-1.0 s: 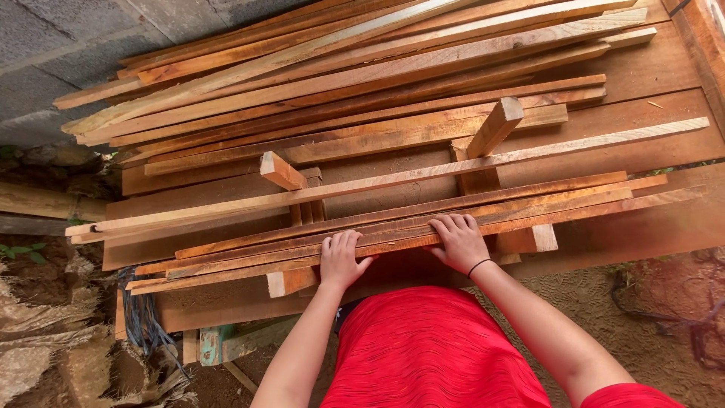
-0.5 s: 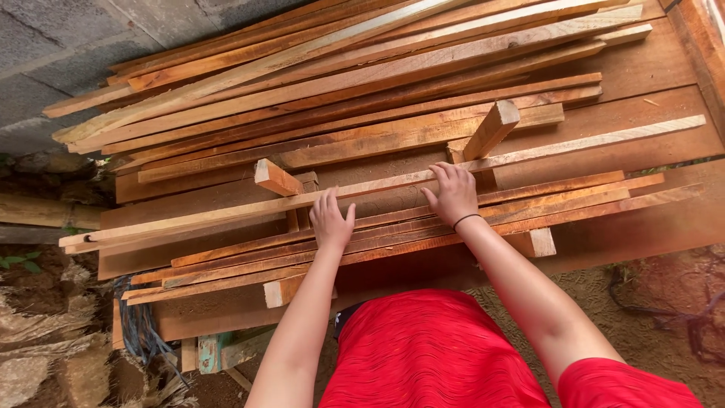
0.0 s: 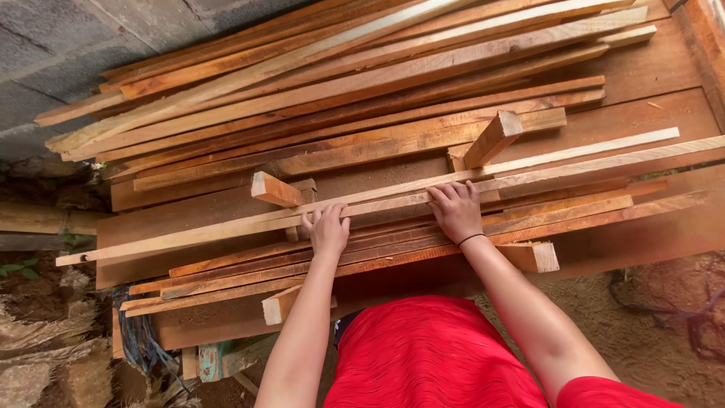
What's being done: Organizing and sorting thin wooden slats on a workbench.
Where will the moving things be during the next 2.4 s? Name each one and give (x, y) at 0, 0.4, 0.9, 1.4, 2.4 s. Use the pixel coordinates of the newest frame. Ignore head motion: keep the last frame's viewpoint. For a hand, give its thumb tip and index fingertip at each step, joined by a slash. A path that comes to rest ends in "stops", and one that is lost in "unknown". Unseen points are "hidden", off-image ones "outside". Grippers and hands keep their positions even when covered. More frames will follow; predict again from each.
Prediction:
long pale wooden slat with a dark knot near one end: (391, 203) (387, 229) (392, 238) stops
left hand: (347, 219)/(345, 208) (352, 247)/(350, 234) (358, 246)/(351, 242) (365, 253)/(357, 245) (371, 249)/(354, 243)
right hand: (428, 204)/(428, 188) (433, 225)/(433, 210) (428, 234)/(434, 225) (423, 242)/(429, 229) (421, 239)/(429, 226)

